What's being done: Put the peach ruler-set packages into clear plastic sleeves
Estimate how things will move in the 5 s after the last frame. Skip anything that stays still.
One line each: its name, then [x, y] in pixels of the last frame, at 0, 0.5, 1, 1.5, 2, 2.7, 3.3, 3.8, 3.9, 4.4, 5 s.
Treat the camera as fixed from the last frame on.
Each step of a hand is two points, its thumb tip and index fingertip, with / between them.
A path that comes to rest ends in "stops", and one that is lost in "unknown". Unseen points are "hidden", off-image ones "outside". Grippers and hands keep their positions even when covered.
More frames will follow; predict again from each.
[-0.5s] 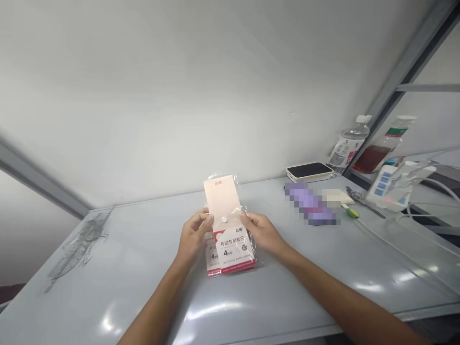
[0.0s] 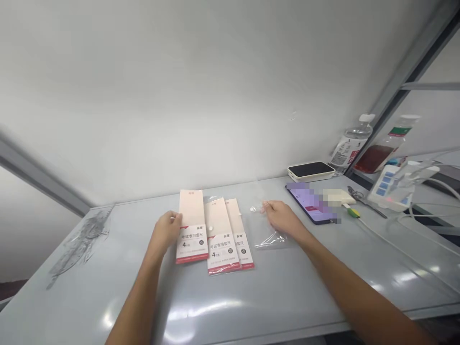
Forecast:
peach ruler-set package: [192, 226] [184, 231] [184, 231] [184, 231] [184, 231] [184, 231] hidden hidden hidden hidden hidden
peach ruler-set package: [220, 236] [220, 236] [225, 233] [237, 236] [237, 243] [235, 222] [187, 233] [183, 236] stops
peach ruler-set package: [239, 234] [239, 234] [239, 234] [239, 234] [239, 234] [239, 234] [239, 234] [229, 229] [230, 226] [239, 239] [239, 243]
clear plastic sleeve: [220, 236] [220, 236] [225, 233] [237, 236] [237, 243] [235, 222] [273, 222] stops
left hand: [183, 215]/[182, 223] [215, 226]/[205, 234] [217, 223]/[217, 235] [227, 235]/[234, 234] [226, 236]/[225, 250] [220, 217]/[223, 229] [190, 220]/[182, 225] [219, 227]/[218, 238] [221, 226]/[221, 229] [228, 239]/[229, 228] [227, 238]/[229, 246]
right hand: [263, 204]/[263, 217] [268, 205]/[275, 205] [227, 233]/[228, 235] [239, 230]/[242, 241] [235, 237]/[240, 249] [240, 215]/[239, 232] [267, 206]/[278, 207] [245, 212]/[252, 222] [238, 220]/[242, 227] [237, 225]/[246, 240] [236, 231]/[249, 248]

